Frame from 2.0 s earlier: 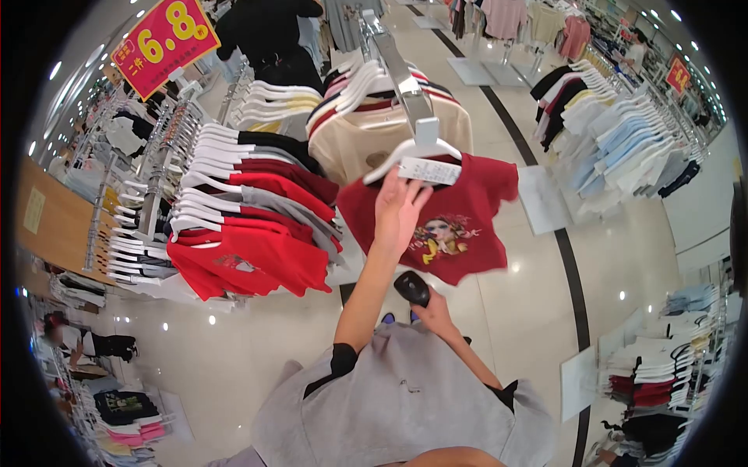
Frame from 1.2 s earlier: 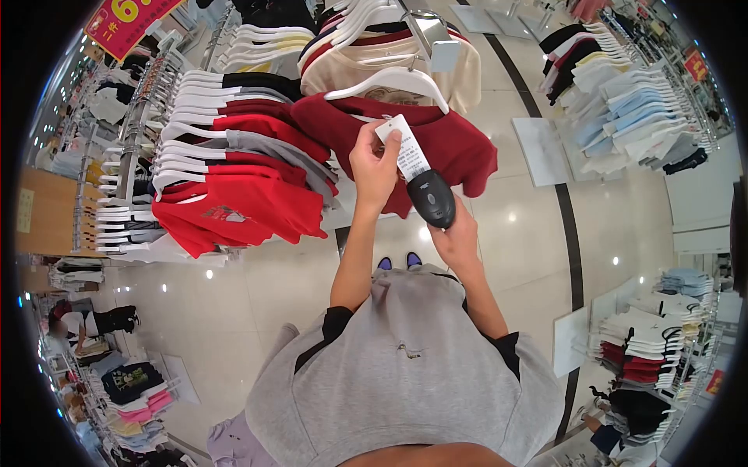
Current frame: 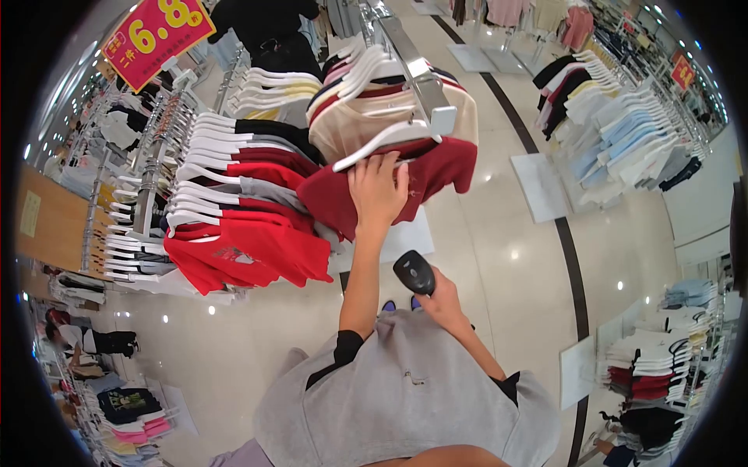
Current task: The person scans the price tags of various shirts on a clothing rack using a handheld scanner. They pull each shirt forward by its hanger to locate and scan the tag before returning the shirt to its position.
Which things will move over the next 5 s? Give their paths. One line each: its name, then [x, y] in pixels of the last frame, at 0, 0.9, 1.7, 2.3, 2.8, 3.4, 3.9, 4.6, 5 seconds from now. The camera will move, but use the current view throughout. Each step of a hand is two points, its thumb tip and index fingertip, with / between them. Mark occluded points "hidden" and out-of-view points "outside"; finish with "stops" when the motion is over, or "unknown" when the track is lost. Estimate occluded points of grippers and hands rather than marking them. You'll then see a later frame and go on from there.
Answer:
black handheld barcode scanner: [414, 273] [400, 280] [382, 288] [408, 283] [406, 269] [405, 276] [406, 279] stops
dark red printed T-shirt on hanger: [392, 183] [370, 253] [242, 260] [252, 257] stops
cream Mickey T-shirt on hanger: [380, 123] [380, 123] [380, 123] [397, 144] [416, 184] [442, 237] [428, 212] [451, 200] [431, 212]
left hand: [400, 169]/[395, 149] [269, 240]/[284, 218] [263, 217]/[258, 217] [357, 106]/[346, 95] [377, 179]/[363, 182] [377, 198]/[369, 186] [427, 197]/[424, 183] [444, 190]/[436, 174] [409, 172]/[415, 162]
right hand: [418, 290]/[423, 267] [408, 295]/[408, 275] [393, 302]/[387, 275] [415, 299]/[416, 276] [410, 286]/[413, 261] [411, 294]/[414, 269] [414, 296]/[415, 271] [415, 300]/[417, 276] [414, 301]/[416, 277]

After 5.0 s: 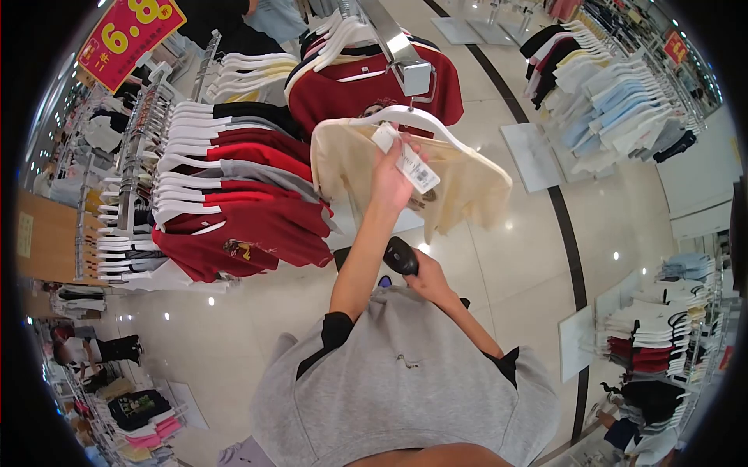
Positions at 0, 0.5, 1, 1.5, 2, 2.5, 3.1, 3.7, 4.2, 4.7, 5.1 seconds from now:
black handheld barcode scanner: [400, 256] [418, 226] [415, 245] [405, 247] [398, 249] [408, 256] [382, 258] [382, 253] [405, 253] [393, 249] [396, 252]
cream Mickey T-shirt on hanger: [415, 179] [394, 181] [414, 181] [401, 160] [403, 169] [406, 203] [266, 250] [234, 249] stops
dark red printed T-shirt on hanger: [368, 93] [368, 93] [368, 93] [368, 93] [368, 93] [368, 93] [368, 93] [368, 93] [378, 116] [391, 165] [402, 176]
left hand: [391, 139]/[396, 129] [398, 173]/[404, 161] [408, 149]/[414, 130] [382, 143]/[380, 135] [403, 148]/[393, 133] [457, 186]/[461, 176] [155, 232]/[163, 216] [310, 128]/[304, 117] [335, 67]/[331, 62] [344, 133]/[336, 127] [394, 122]/[385, 119]
right hand: [406, 274]/[407, 249] [416, 245]/[420, 224] [417, 262]/[421, 243] [407, 263]/[412, 244] [399, 267]/[403, 248] [402, 268]/[405, 249] [389, 271]/[386, 251] [391, 268]/[389, 246] [411, 268]/[413, 248] [401, 266]/[400, 244] [403, 268]/[404, 245]

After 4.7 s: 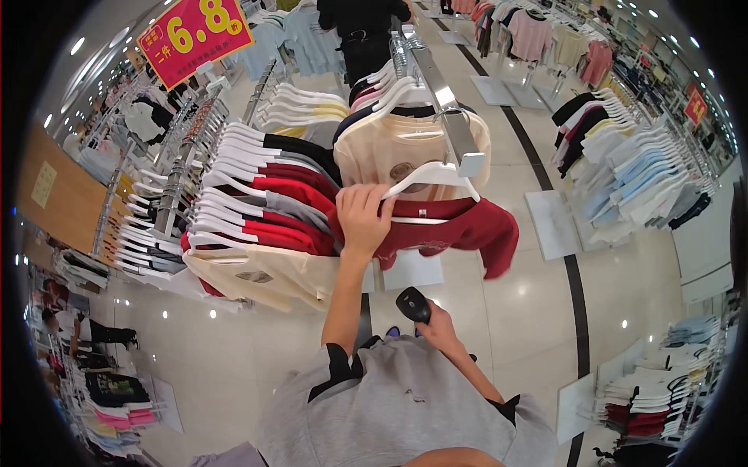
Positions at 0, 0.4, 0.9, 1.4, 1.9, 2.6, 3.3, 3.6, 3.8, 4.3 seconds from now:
black handheld barcode scanner: [414, 305] [417, 308] [417, 314] [471, 283] [446, 268] [428, 299] [417, 308] [414, 314] [395, 299] [386, 317]
dark red printed T-shirt on hanger: [430, 231] [435, 238] [464, 224] [426, 230] [426, 233] [421, 206] [426, 226] [440, 251] [434, 275] [320, 273]
left hand: [392, 194]/[386, 187] [435, 187]/[426, 183] [444, 186]/[455, 169] [392, 193]/[399, 183] [413, 205]/[415, 201] [399, 175]/[400, 172] [479, 203]/[488, 201] [513, 224]/[517, 217] [500, 265]/[507, 262] [198, 255]/[218, 243]
right hand: [419, 321]/[421, 301] [421, 324]/[425, 302] [422, 329]/[425, 309] [460, 296]/[471, 279] [442, 285]/[454, 260] [429, 314]/[435, 295] [413, 317]/[417, 301] [408, 318]/[410, 303] [403, 318]/[405, 302] [397, 331]/[393, 307]

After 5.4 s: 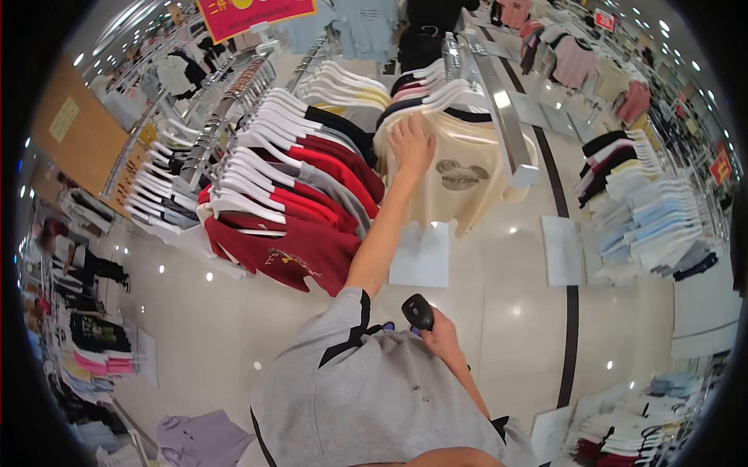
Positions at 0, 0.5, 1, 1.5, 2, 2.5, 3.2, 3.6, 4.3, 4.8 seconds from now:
black handheld barcode scanner: [417, 312] [415, 311] [419, 308] [419, 315] [420, 318] [443, 314] [444, 295] [427, 304] [410, 303] [412, 301]
cream Mickey T-shirt on hanger: [459, 172] [466, 179] [459, 240] [466, 254] [487, 228] [449, 221] [457, 240] [438, 217] [435, 213] [434, 226]
left hand: [430, 136]/[421, 119] [446, 137]/[437, 128] [435, 201]/[417, 198] [475, 212]/[469, 208] [472, 186]/[482, 172] [444, 193]/[446, 180] [460, 226]/[462, 195] [453, 200]/[460, 185] [432, 198]/[435, 187] [435, 194]/[440, 191]
right hand: [423, 329]/[426, 305] [422, 328]/[423, 304] [424, 326]/[428, 303] [424, 334]/[428, 311] [424, 335]/[428, 313] [439, 328]/[448, 313] [438, 309]/[446, 296] [423, 319]/[424, 311] [403, 314]/[404, 302] [408, 313]/[410, 301]

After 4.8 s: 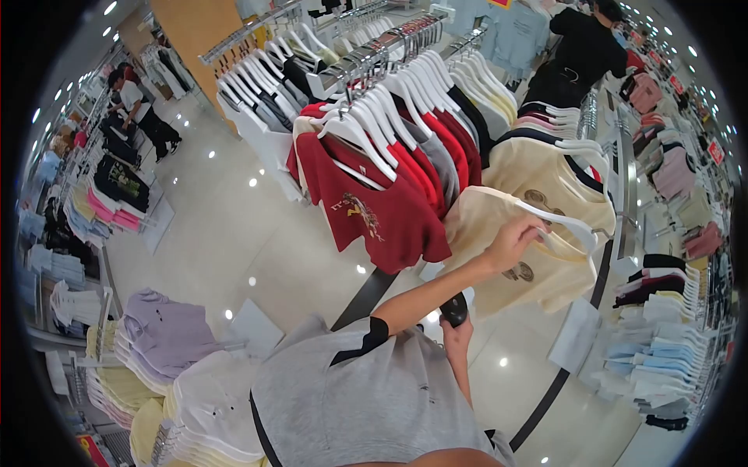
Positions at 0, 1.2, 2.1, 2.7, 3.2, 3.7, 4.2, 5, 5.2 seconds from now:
black handheld barcode scanner: [453, 309] [457, 314] [455, 314] [429, 309] [443, 310] [468, 328] [462, 318] [464, 324] [463, 325]
cream Mickey T-shirt on hanger: [518, 257] [523, 266] [488, 287] [369, 238] [354, 209] stops
cream Mickey T-shirt on hanger: [543, 181] [543, 181] [543, 181] [543, 181] [543, 181] [562, 234] [524, 306] [532, 290] [536, 285]
left hand: [538, 232]/[542, 232] [540, 241]/[545, 233] [552, 306]/[561, 289] [331, 140]/[342, 141] [510, 211]/[513, 200] [564, 195]/[548, 187] [529, 255]/[535, 247] [558, 283]/[539, 275] [568, 284]/[554, 280]
right hand: [444, 318]/[452, 308] [448, 326]/[457, 318] [446, 328]/[454, 319] [424, 324]/[433, 310] [437, 324]/[447, 314] [459, 338]/[470, 332] [455, 330]/[466, 322] [456, 336]/[467, 327] [456, 336]/[467, 329]

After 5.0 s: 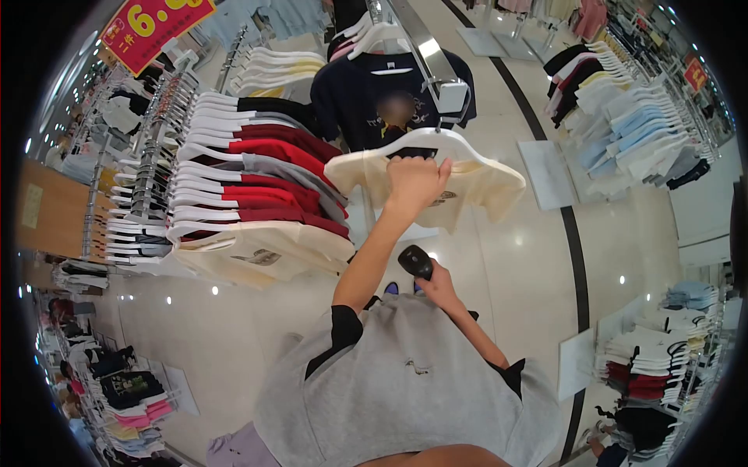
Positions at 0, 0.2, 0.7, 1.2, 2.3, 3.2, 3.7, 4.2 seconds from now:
black handheld barcode scanner: [416, 262] [416, 263] [423, 266] [465, 251] [429, 263] [418, 264] [405, 259] [393, 276]
cream Mickey T-shirt on hanger: [432, 189] [428, 184] [424, 214] [412, 215] [416, 198] [422, 181] [372, 246] [259, 271]
left hand: [448, 162]/[428, 171] [454, 157]/[443, 164] [434, 240]/[428, 233] [420, 222]/[415, 206] [400, 177]/[417, 161] [423, 140]/[419, 119] [475, 243]/[480, 227] [170, 240]/[181, 220]
right hand: [418, 277]/[421, 262] [418, 277]/[423, 263] [418, 277]/[423, 263] [454, 267]/[454, 264] [431, 278]/[438, 258] [422, 279]/[426, 256] [417, 282]/[415, 260] [402, 288]/[398, 267]

